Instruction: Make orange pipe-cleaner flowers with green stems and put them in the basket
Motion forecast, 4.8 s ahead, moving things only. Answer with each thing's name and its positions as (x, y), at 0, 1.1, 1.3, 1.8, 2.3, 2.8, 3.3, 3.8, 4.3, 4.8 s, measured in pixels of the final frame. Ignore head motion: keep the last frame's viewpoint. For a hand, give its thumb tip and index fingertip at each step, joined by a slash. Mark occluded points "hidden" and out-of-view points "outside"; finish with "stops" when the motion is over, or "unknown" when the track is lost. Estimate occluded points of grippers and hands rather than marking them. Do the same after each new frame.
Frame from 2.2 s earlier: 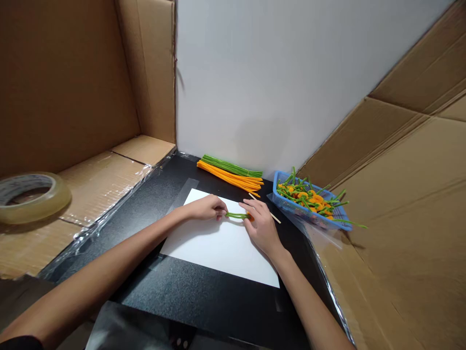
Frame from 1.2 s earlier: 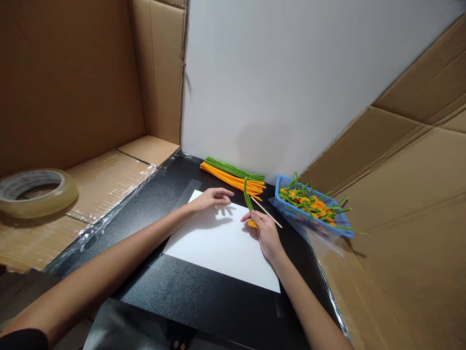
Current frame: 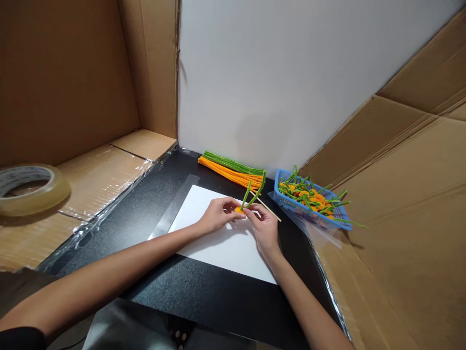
orange pipe-cleaner flower with green stem: (247, 203) (253, 202) (252, 205) (248, 221) (252, 212) (252, 210) (249, 209) (245, 206) (249, 205) (247, 203)
left hand: (246, 216)/(242, 211) (245, 211)/(243, 205) (244, 210)/(240, 204) (242, 204)/(241, 207) (242, 214)/(246, 206) (239, 215)/(246, 208) (241, 215)/(242, 211) (245, 216)/(244, 209) stops
right hand: (245, 208)/(244, 209) (246, 207)/(246, 205) (243, 208)/(243, 205) (238, 213)/(239, 210) (244, 210)/(241, 210) (242, 211)/(241, 211) (249, 206)/(241, 208) (253, 202)/(249, 199) (251, 207)/(255, 198) (246, 207)/(247, 195)

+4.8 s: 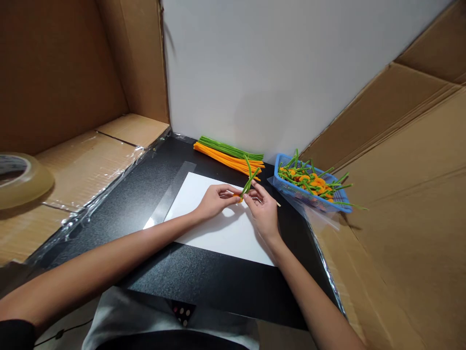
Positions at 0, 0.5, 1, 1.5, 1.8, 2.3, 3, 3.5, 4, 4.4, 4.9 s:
orange pipe-cleaner flower with green stem: (245, 189) (240, 190) (240, 190) (240, 194) (241, 196) (239, 194) (234, 196) (236, 198) stops
left hand: (244, 200)/(242, 194) (241, 197)/(235, 184) (240, 197)/(235, 172) (242, 199)/(239, 192) (242, 199)/(240, 192) (242, 201)/(236, 188) (234, 202)/(232, 196) (228, 199)/(231, 200) (229, 200)/(232, 202) stops
right hand: (244, 193)/(246, 181) (243, 196)/(234, 185) (239, 197)/(239, 190) (242, 197)/(241, 192) (244, 202)/(238, 199) (244, 200)/(239, 198) (236, 201)/(233, 201) (236, 202)/(233, 197) (237, 197)/(236, 198) (236, 198)/(233, 197) (234, 202)/(233, 198)

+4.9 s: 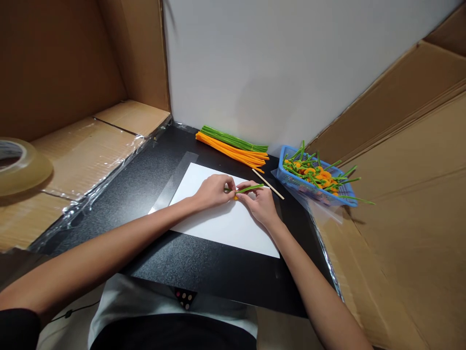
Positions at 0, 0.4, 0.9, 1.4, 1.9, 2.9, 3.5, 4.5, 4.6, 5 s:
orange pipe-cleaner flower with green stem: (239, 192) (239, 192) (240, 191) (240, 190) (240, 194) (237, 202) (237, 194) (244, 191) stops
left hand: (234, 192)/(234, 192) (233, 193)/(237, 189) (239, 192)/(243, 189) (239, 193)/(239, 192) (234, 195)/(236, 194) (235, 196)/(237, 204) (236, 193)/(234, 193) (239, 193)/(245, 196) (237, 192)/(243, 195) (240, 193)/(241, 191)
right hand: (237, 193)/(236, 190) (238, 192)/(238, 189) (240, 192)/(239, 193) (241, 194)/(237, 195) (240, 195)/(235, 198) (242, 200)/(244, 207) (240, 189)/(238, 191) (246, 185)/(244, 184) (245, 185)/(243, 185) (245, 189)/(243, 183)

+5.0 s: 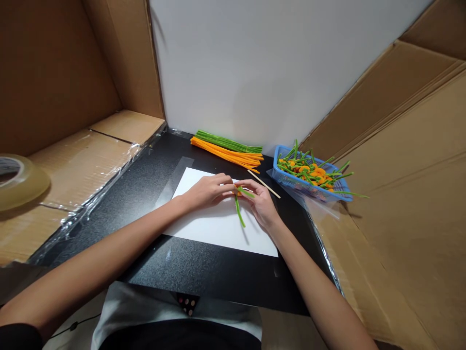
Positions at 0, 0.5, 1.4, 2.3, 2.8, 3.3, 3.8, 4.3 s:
orange pipe-cleaner flower with green stem: (239, 193) (242, 191) (243, 191) (241, 191) (242, 189) (241, 185) stops
left hand: (235, 195)/(236, 193) (233, 191)/(232, 191) (235, 188)/(234, 191) (233, 186)/(233, 189) (236, 187)/(234, 192) (238, 184)/(234, 184) (233, 185)/(238, 183) (233, 186)/(236, 185)
right hand: (239, 190)/(237, 184) (238, 191)/(235, 186) (237, 191)/(241, 193) (237, 191)/(237, 192) (236, 188)/(239, 190) (238, 186)/(241, 187) (238, 186)/(242, 186) (240, 185)/(242, 183)

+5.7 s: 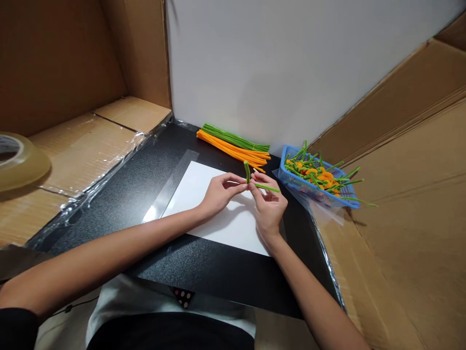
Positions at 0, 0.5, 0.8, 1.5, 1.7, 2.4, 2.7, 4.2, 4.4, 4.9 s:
left hand: (252, 186)/(244, 184) (249, 184)/(241, 184) (248, 186)/(242, 186) (241, 189)/(240, 190) (239, 191)/(239, 192) (244, 179)/(240, 180) (249, 186)/(240, 182) (251, 189)/(244, 183) (252, 193)/(243, 184) (250, 194)/(249, 186)
right hand: (251, 184)/(252, 182) (250, 185)/(249, 184) (246, 183)/(246, 180) (245, 184)/(243, 189) (245, 185)/(244, 190) (248, 184)/(250, 181) (249, 183)/(249, 182) (252, 184)/(265, 171) (250, 184)/(257, 170) (251, 184)/(250, 171)

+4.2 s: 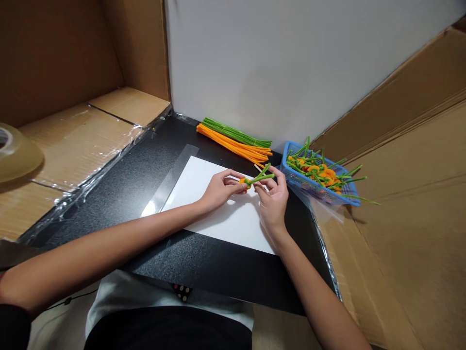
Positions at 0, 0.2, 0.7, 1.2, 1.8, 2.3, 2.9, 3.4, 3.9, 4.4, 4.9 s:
left hand: (253, 186)/(246, 179) (253, 190)/(244, 180) (251, 190)/(250, 182) (249, 189)/(246, 181) (250, 189)/(247, 180) (247, 187)/(243, 179) (250, 191)/(247, 185) (252, 192)/(250, 191) (250, 187)/(241, 184) (253, 190)/(245, 188) (254, 193)/(248, 185)
right hand: (253, 180)/(267, 167) (252, 181)/(259, 166) (253, 181)/(251, 167) (251, 181)/(251, 166) (247, 183)/(247, 180) (251, 183)/(248, 182) (255, 186)/(247, 186) (251, 188)/(253, 178) (249, 186)/(248, 180) (249, 186)/(247, 182) (251, 187)/(247, 188)

